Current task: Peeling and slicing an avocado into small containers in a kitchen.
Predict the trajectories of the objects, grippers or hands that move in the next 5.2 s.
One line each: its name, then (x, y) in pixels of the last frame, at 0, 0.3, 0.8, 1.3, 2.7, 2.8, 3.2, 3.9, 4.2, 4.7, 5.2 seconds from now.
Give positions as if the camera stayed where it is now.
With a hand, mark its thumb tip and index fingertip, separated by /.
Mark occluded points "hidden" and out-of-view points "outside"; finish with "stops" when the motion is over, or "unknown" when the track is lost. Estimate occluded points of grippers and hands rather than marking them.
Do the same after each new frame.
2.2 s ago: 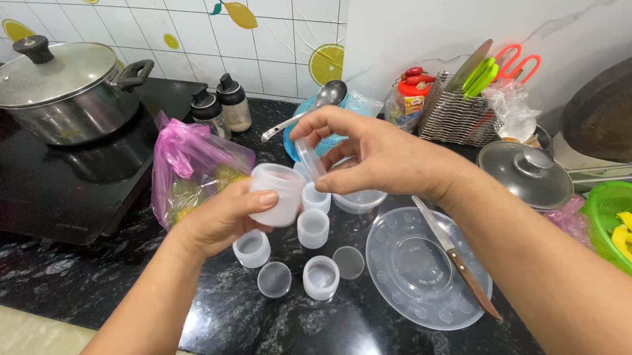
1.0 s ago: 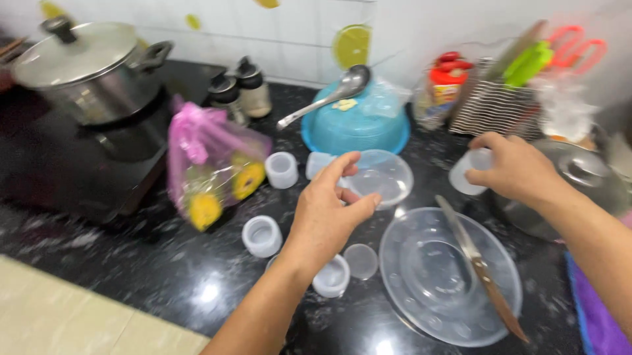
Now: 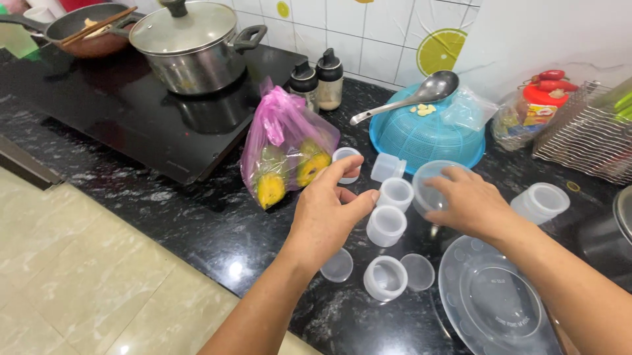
clear plastic bowl: (438, 187) (457, 181) (478, 196) stops
small translucent plastic jar: (395, 195) (395, 195) (406, 199) (428, 176) (444, 144) (439, 150) (406, 195) (400, 203) stops
round clear jar lid: (397, 190) (397, 190) (411, 194) (437, 171) hidden hidden (422, 206) (423, 198) stops
small translucent plastic jar: (387, 168) (387, 168) (387, 168) hidden hidden hidden (385, 162) (384, 173) (392, 156) (410, 170) (397, 185)
round clear jar lid: (401, 170) (401, 170) (401, 170) hidden hidden hidden (397, 168) (390, 177) (399, 158) (402, 158) (407, 158)
left hand: (377, 199)/(357, 158) (365, 200)/(349, 163) (383, 196)/(373, 165) (444, 208)/(417, 168) (448, 178)/(434, 127) (437, 186)/(420, 129) (379, 174)/(383, 139) (368, 183)/(375, 162) (380, 178)/(378, 144) (420, 197)/(399, 152) (385, 152)/(407, 167)
right hand: (430, 218)/(423, 175) (458, 203)/(452, 175) (412, 215)/(402, 177) (429, 181)/(425, 158) (451, 134)/(434, 133) (442, 143)/(429, 142) (420, 188)/(419, 184) (431, 176)/(430, 159) (428, 152)/(427, 145) (410, 145)/(414, 155) (415, 185)/(399, 143)

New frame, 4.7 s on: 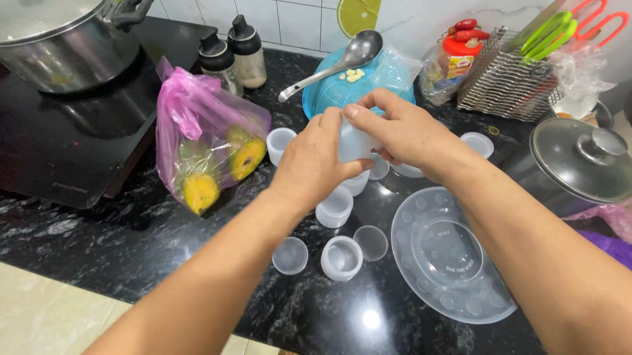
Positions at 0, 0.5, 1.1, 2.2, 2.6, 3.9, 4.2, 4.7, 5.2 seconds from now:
small translucent plastic jar: (355, 140) (346, 177) (379, 136) (324, 163) (327, 179) stops
round clear jar lid: (346, 127) (350, 129) (428, 66) (328, 148) stops
small translucent plastic jar: (281, 145) (281, 145) (281, 145) (281, 145) (294, 146) (360, 140) (354, 105) (303, 159) (282, 69)
round clear jar lid: (281, 139) (281, 139) (281, 139) (281, 139) (295, 138) (405, 123) (414, 107) hidden (299, 113)
left hand: (370, 166)/(341, 121) (325, 125)/(352, 136) (313, 60)/(341, 84) (304, 183)/(299, 155) (286, 162)/(284, 120) (334, 138)/(334, 149) (352, 137)/(343, 89) (297, 157)/(303, 170) (303, 99)/(286, 47)
right hand: (351, 112)/(357, 121) (362, 157)/(337, 112) (435, 63)/(406, 24) (401, 124)/(398, 109) (388, 122)/(384, 105) (370, 139)/(333, 88) (361, 135)/(334, 76) (348, 154)/(306, 108) (312, 65)/(280, 82)

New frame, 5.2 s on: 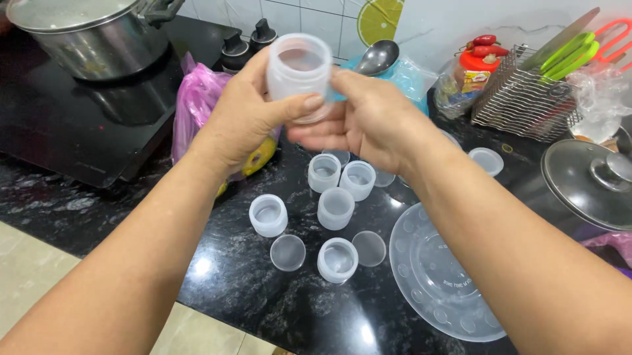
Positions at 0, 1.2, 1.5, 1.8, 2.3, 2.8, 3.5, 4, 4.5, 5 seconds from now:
small translucent plastic jar: (299, 71) (285, 174) stops
small translucent plastic jar: (336, 208) (320, 207) (347, 142) (385, 140) (376, 189) (350, 177) (319, 167) (320, 196) (322, 215) (322, 215)
round clear jar lid: (336, 202) (321, 201) (363, 138) (391, 131) (417, 177) (397, 144) (338, 186) hidden hidden hidden
pink plastic bag: (200, 108) (200, 108) (200, 108) (200, 108) (200, 108) (200, 108) (200, 108) (200, 108) (200, 108) (217, 131)
left hand: (317, 103)/(307, 53) (271, 151)/(258, 114) (345, 189)/(333, 101) (379, 164)/(355, 115) (351, 168)/(376, 173) (335, 173)/(346, 163) (322, 194)/(313, 146) (318, 221)/(313, 176) (306, 200)/(300, 165) (199, 95)/(189, 69)
right hand: (330, 72)/(298, 86) (320, 220)/(323, 186) (359, 142)/(353, 118) (375, 135)/(372, 107) (413, 188)/(362, 143) (395, 181)/(361, 115) (340, 174)/(316, 164) (328, 197)/(320, 185) (339, 179)/(327, 168) (226, 71)/(224, 52)

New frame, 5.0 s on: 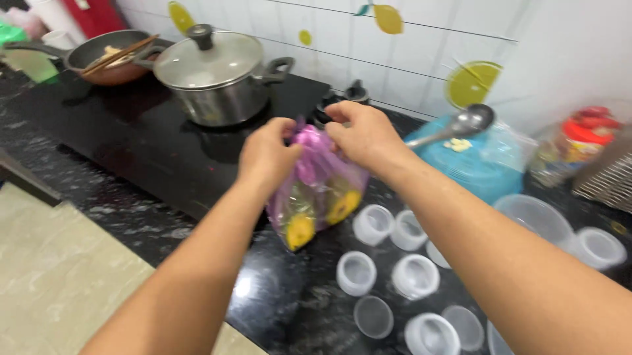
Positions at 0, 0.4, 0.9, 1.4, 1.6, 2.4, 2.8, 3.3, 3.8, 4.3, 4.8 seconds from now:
pink plastic bag: (316, 182) (303, 174) (318, 179) (306, 198) (301, 209) (316, 191) (326, 204) (330, 192) (331, 194) (335, 194) (336, 197)
green avocado with cut end: (297, 220) (297, 220) (297, 220) (297, 220) (297, 220) (297, 220) (297, 220) (315, 196) (320, 195) stops
left hand: (298, 147)/(291, 124) (315, 143)/(315, 129) (319, 144)/(312, 140) (256, 119)/(259, 131) (264, 121)/(269, 135) (336, 192)/(328, 188) (287, 212)/(288, 203) (333, 199)/(311, 187) (340, 216)/(304, 181) (336, 216)/(310, 193) (330, 216)/(309, 192)
right hand: (330, 130)/(327, 112) (322, 141)/(321, 129) (371, 133)/(371, 130) (352, 109)/(348, 113) (343, 151)/(328, 142) (334, 212)/(348, 208) (387, 170)/(383, 151) (358, 203)/(343, 193) (360, 208)/(337, 192) (367, 206)/(344, 186) (376, 206)/(350, 189)

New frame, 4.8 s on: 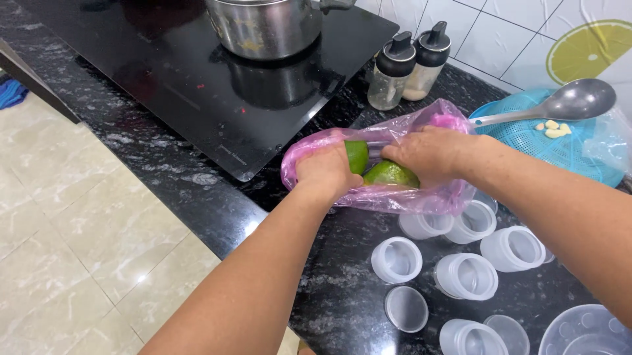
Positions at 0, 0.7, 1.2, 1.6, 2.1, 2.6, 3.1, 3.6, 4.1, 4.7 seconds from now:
pink plastic bag: (375, 166) (379, 169) (382, 172) (377, 177) (390, 178) (374, 192) stops
green avocado with cut end: (391, 177) (390, 188) (396, 183) (416, 141) (569, 52) hidden hidden hidden hidden outside
green avocado with cut end: (354, 157) (358, 161) (359, 161) (358, 157) (356, 161) (344, 174) stops
wooden-handled knife: hidden hidden hidden hidden hidden outside outside outside outside (625, 309)
left hand: (360, 184)/(338, 152) (359, 193)/(340, 144) (353, 196)/(342, 135) (355, 195)/(343, 132) (352, 166)/(339, 158) outside outside outside outside outside
right hand: (415, 183)/(388, 158) (410, 190)/(385, 172) (408, 195)/(386, 168) (408, 182)/(406, 126) (533, 73)/(547, 13) outside outside outside outside outside

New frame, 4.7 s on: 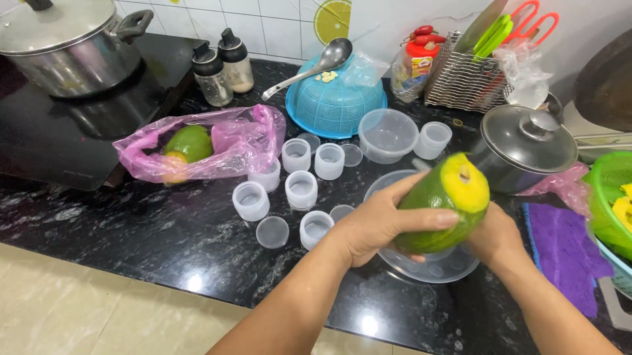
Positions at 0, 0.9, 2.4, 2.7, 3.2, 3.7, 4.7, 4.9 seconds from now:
green avocado with cut end: (444, 205) (437, 100) (422, 96) (422, 96) (424, 93) (426, 96) (424, 89) (421, 80)
wooden-handled knife: (422, 166) (509, 139) (509, 104) (502, 89) (515, 87) (531, 93) (501, 90) (513, 88)
left hand: (449, 217)/(452, 183) (416, 98)/(419, 68) (401, 96)/(410, 61) (403, 102)/(411, 61) (405, 102)/(416, 60) (404, 105)/(414, 64) (404, 93)/(414, 51) (404, 84)/(411, 43)
right hand: (454, 218)/(463, 207) (531, 179)/(524, 143) (521, 133)/(521, 104) (513, 118)/(511, 90) (529, 114)/(524, 88) (541, 123)/(536, 96) (513, 119)/(509, 92) (529, 121)/(522, 94)

